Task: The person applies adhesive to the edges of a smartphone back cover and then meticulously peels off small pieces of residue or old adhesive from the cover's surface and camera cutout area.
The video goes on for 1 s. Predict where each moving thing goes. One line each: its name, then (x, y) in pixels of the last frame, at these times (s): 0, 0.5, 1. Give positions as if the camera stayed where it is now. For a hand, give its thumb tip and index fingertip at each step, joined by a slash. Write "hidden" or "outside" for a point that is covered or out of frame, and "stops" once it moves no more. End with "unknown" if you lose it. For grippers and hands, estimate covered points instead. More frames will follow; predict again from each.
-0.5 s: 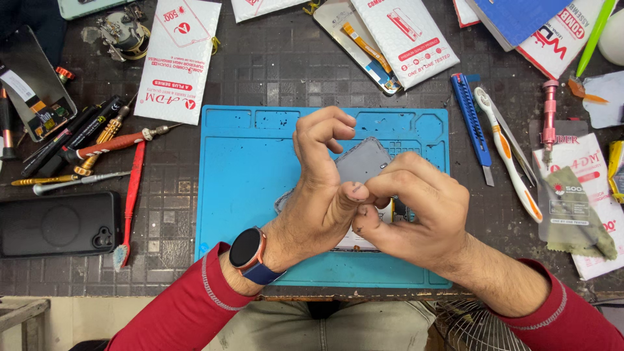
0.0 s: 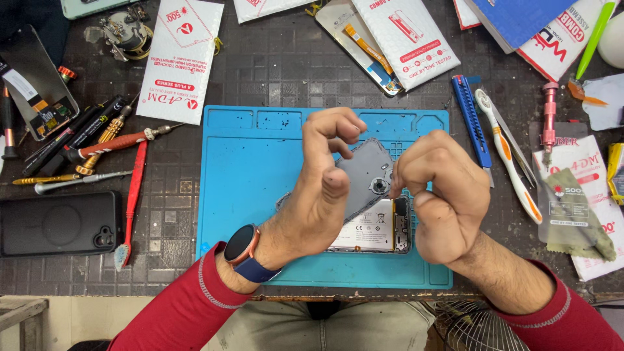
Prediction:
left hand: (332, 180)/(353, 137) (378, 182)/(370, 170) (369, 168)/(360, 154)
right hand: (419, 197)/(411, 188) (417, 144)/(423, 161) (381, 170)/(392, 156)

